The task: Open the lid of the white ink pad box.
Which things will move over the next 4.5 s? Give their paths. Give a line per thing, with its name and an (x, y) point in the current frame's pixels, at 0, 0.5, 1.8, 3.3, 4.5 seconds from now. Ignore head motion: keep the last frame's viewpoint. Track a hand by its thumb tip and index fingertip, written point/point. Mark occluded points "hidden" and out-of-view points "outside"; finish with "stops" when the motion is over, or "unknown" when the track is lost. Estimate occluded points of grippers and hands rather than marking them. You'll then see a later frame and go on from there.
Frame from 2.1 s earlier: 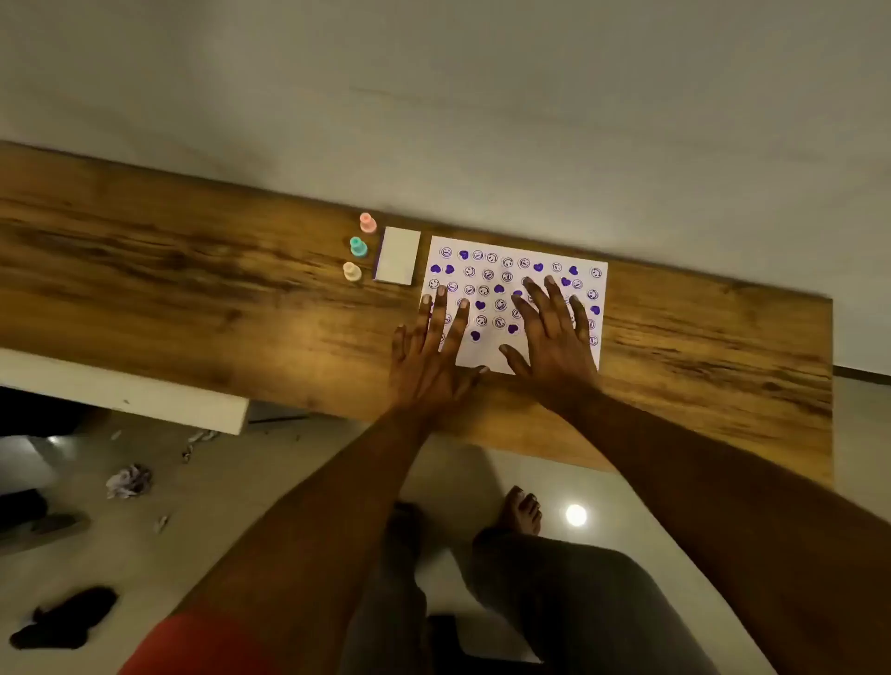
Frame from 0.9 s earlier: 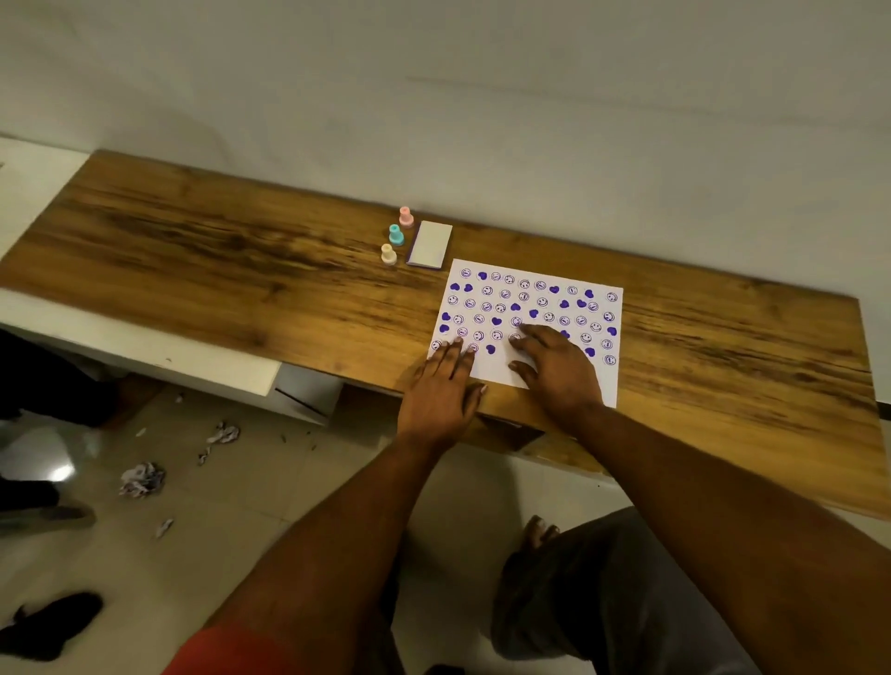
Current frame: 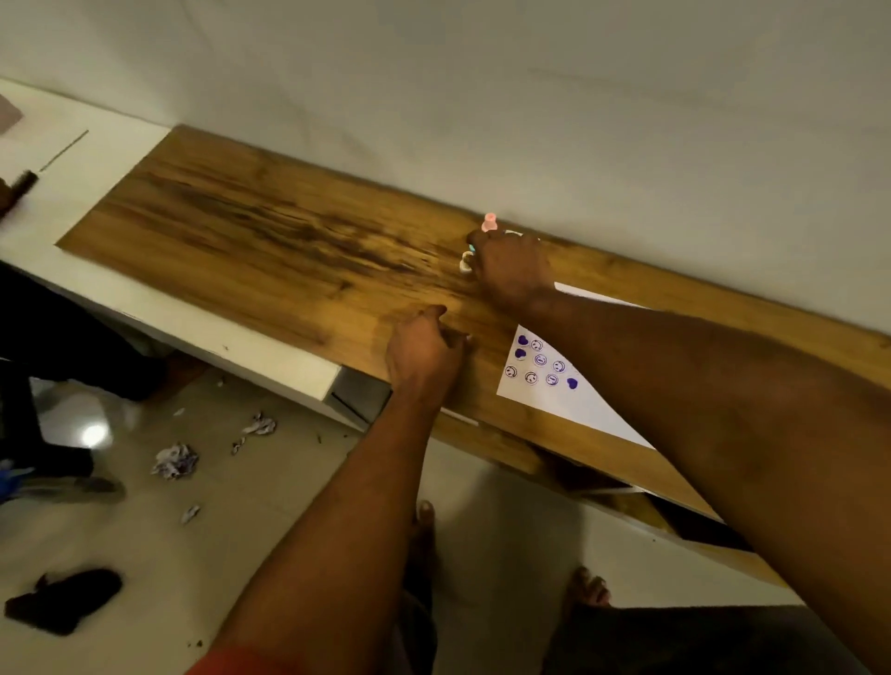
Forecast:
cream stamp: (468, 260) (455, 298) (469, 335) (466, 332) (432, 318)
left hand: (466, 332)/(440, 305) (463, 327)/(440, 303) (471, 344)/(465, 330) (468, 343)/(462, 327) (441, 323)/(418, 300)
right hand: (470, 254)/(475, 242) (450, 295)/(473, 295) (464, 334)/(479, 326) (462, 331)/(475, 323) (520, 274)/(526, 265)

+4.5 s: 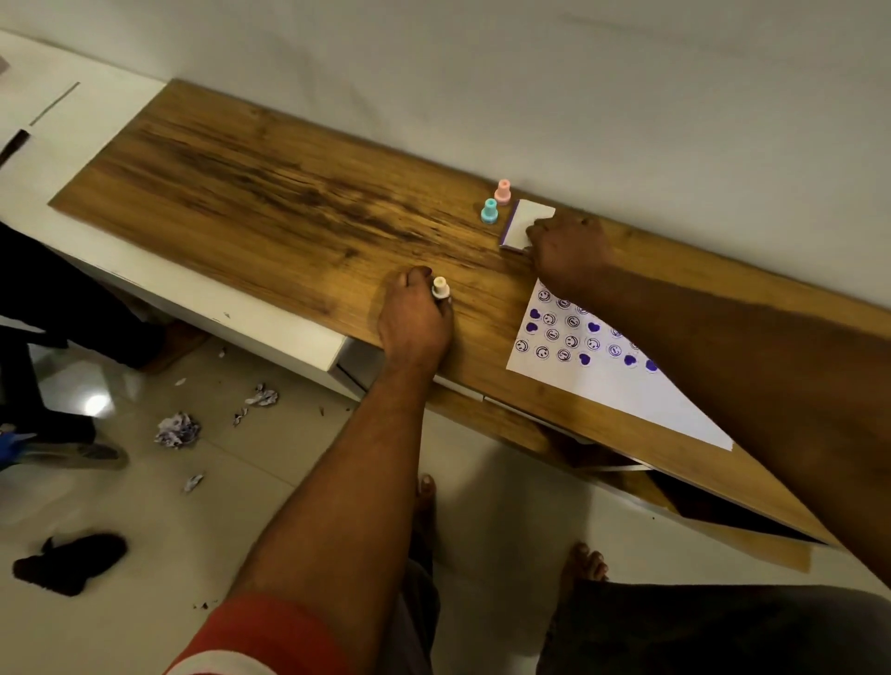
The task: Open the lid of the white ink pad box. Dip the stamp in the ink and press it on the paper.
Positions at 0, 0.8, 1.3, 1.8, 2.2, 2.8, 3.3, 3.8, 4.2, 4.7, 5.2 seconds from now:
ink pad box with white lid: (528, 227) (479, 291) (483, 295) (489, 283) (488, 282) (483, 279) stops
cream stamp: (440, 288) hidden hidden hidden (440, 289) (431, 293) (433, 296) (438, 298) (445, 289) (478, 293) hidden
left hand: (449, 294)/(426, 269) (485, 312)/(456, 268) (488, 314)/(461, 275) (491, 312)/(446, 252) (466, 302)/(406, 244) (445, 309)/(424, 286) (434, 304)/(427, 289) (435, 305)/(432, 293) (440, 305)/(432, 296) (473, 311)/(445, 267) (461, 306)/(453, 277)
right hand: (533, 243)/(539, 234) (492, 304)/(483, 289) (502, 299)/(480, 275) (486, 249)/(490, 252) (480, 261)/(476, 231) (425, 278)/(452, 274) (427, 292)/(450, 282) (436, 296)/(452, 286) (441, 286)/(463, 286) (469, 294)/(487, 293) (489, 311)/(481, 286)

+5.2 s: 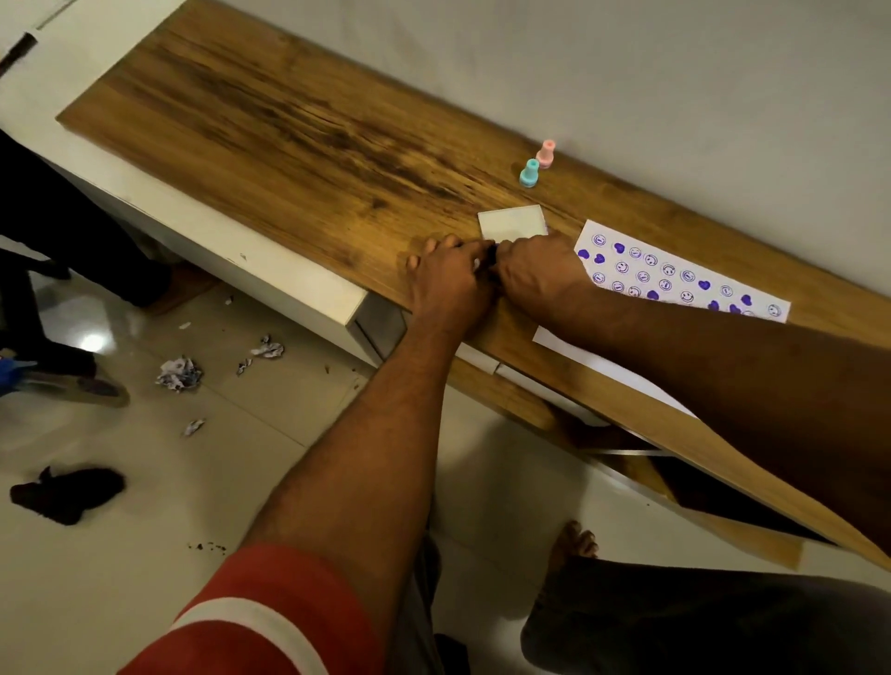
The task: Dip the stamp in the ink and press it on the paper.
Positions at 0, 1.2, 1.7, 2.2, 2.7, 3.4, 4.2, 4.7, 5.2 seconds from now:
cream stamp: hidden (652, 335) (666, 325) (682, 314) (699, 302) (479, 248) (474, 259) (462, 252) (451, 246)
left hand: (493, 270)/(487, 238) (631, 366)/(613, 297) (637, 369)/(616, 296) (637, 367)/(618, 296) (596, 300)/(561, 255) (483, 269)/(458, 246) (479, 269)/(458, 253) (478, 273)/(460, 251) (461, 252)/(435, 231)
right hand: (519, 279)/(513, 252) (641, 335)/(661, 348) (636, 330)/(658, 333) (636, 333)/(662, 331) (713, 294)/(692, 311) (479, 250)/(479, 236) (471, 251)/(472, 242) (473, 259)/(468, 243) (554, 168)/(549, 149)

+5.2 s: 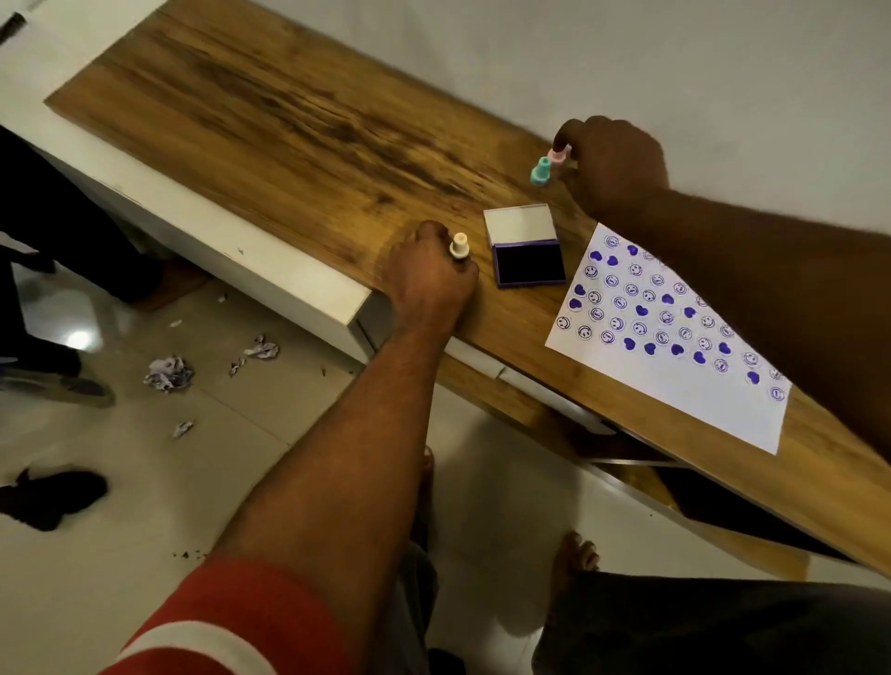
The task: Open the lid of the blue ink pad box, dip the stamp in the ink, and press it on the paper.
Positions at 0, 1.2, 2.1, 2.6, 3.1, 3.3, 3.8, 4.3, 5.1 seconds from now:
blue stamp: (542, 171) (487, 268) (486, 285) (504, 283) (523, 254) (527, 211) (527, 219) (527, 228) (701, 361)
left hand: (470, 252)/(443, 230) (442, 231)/(426, 214) (471, 307)/(472, 283) (491, 311)/(482, 290) (523, 283)/(498, 244) (513, 275)/(497, 249) (505, 281)/(495, 265) (522, 272)/(502, 250) (692, 389)/(670, 312)
right hand: (569, 168)/(564, 148) (489, 268)/(491, 250) (472, 287)/(499, 292) (498, 287)/(518, 286) (520, 252)/(543, 249) (523, 210)/(550, 209) (515, 262)/(527, 240) (522, 227)/(542, 234) (714, 358)/(730, 388)

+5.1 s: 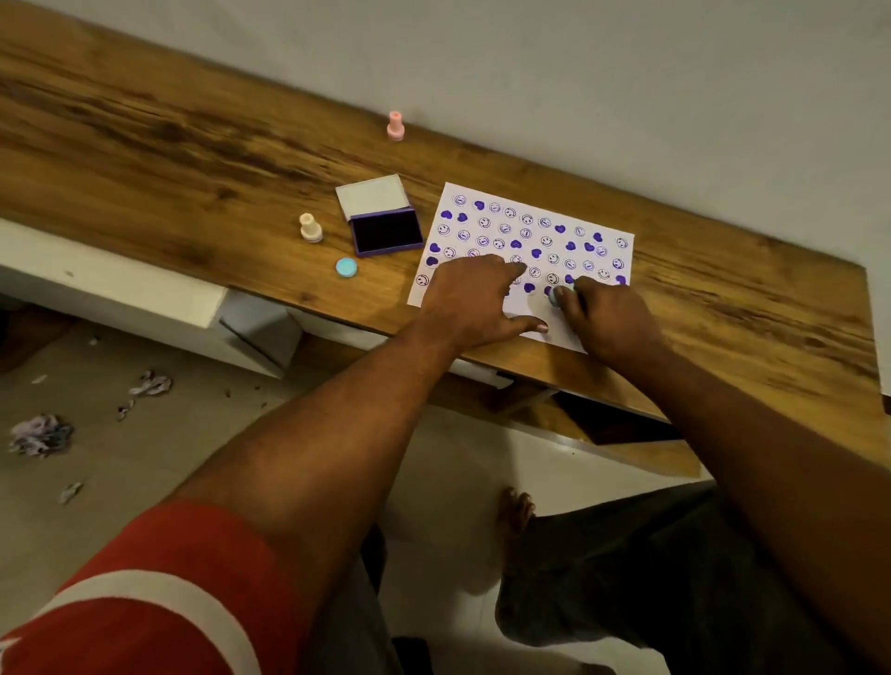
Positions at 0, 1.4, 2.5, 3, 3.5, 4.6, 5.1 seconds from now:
blue stamp: (557, 295) hidden (363, 239) (349, 241) (347, 265) (352, 265) (349, 274)
left hand: (544, 318)/(518, 255) (521, 317)/(494, 259) (360, 269)/(327, 248) (356, 260)/(342, 249) (354, 275)/(335, 256) (354, 276)/(339, 252) (357, 281)/(338, 261)
right hand: (558, 288)/(579, 311) (521, 295)/(538, 284) (361, 246)/(367, 228) (345, 245)/(353, 230) (344, 265)/(345, 244) (349, 260)/(344, 238) (339, 263)/(326, 253)

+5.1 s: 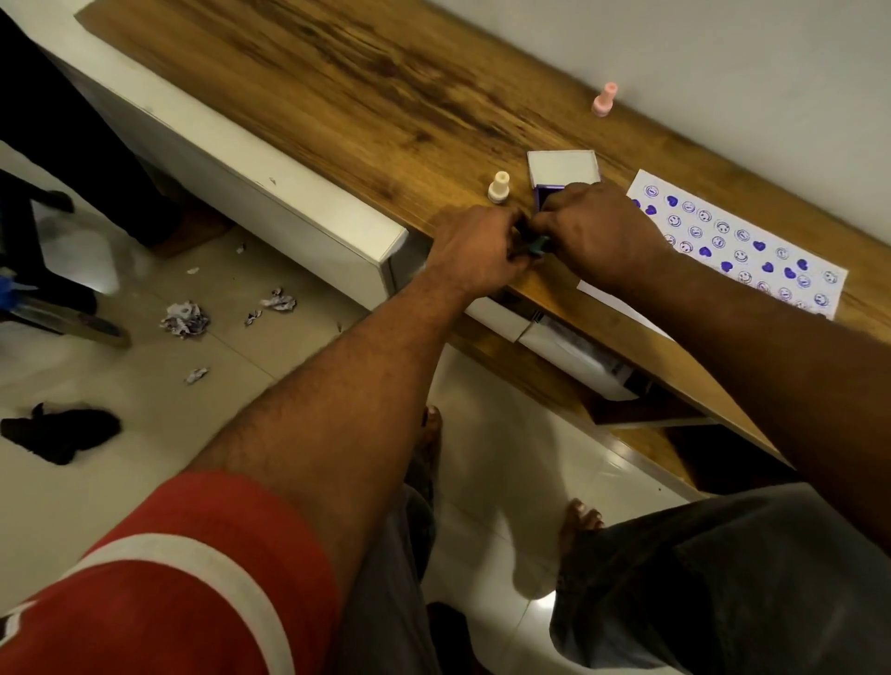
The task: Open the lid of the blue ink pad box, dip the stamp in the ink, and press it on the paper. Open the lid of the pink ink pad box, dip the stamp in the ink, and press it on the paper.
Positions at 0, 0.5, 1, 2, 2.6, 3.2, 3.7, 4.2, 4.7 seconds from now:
blue stamp: (536, 244) (534, 237) (486, 218) (489, 221) (522, 239) (474, 201) (480, 209) stops
pink stamp: (606, 99) (606, 99) (606, 99) (578, 214) (547, 245) (529, 247) (525, 246) (514, 238) (555, 213)
left hand: (539, 253)/(522, 228) (534, 250)/(519, 226) (501, 231)/(468, 197) (507, 238)/(483, 198) (518, 243)/(533, 203) (474, 203)/(455, 190) (486, 210)/(453, 174) (514, 241)/(501, 213) (526, 249)/(509, 222)
right hand: (540, 230)/(524, 217) (542, 231)/(528, 207) (573, 213)/(583, 192) (570, 207)/(585, 209) (550, 238)/(559, 228) (530, 239)/(540, 226) (525, 238)/(538, 228) (523, 220)/(539, 239) (549, 205)/(572, 215)

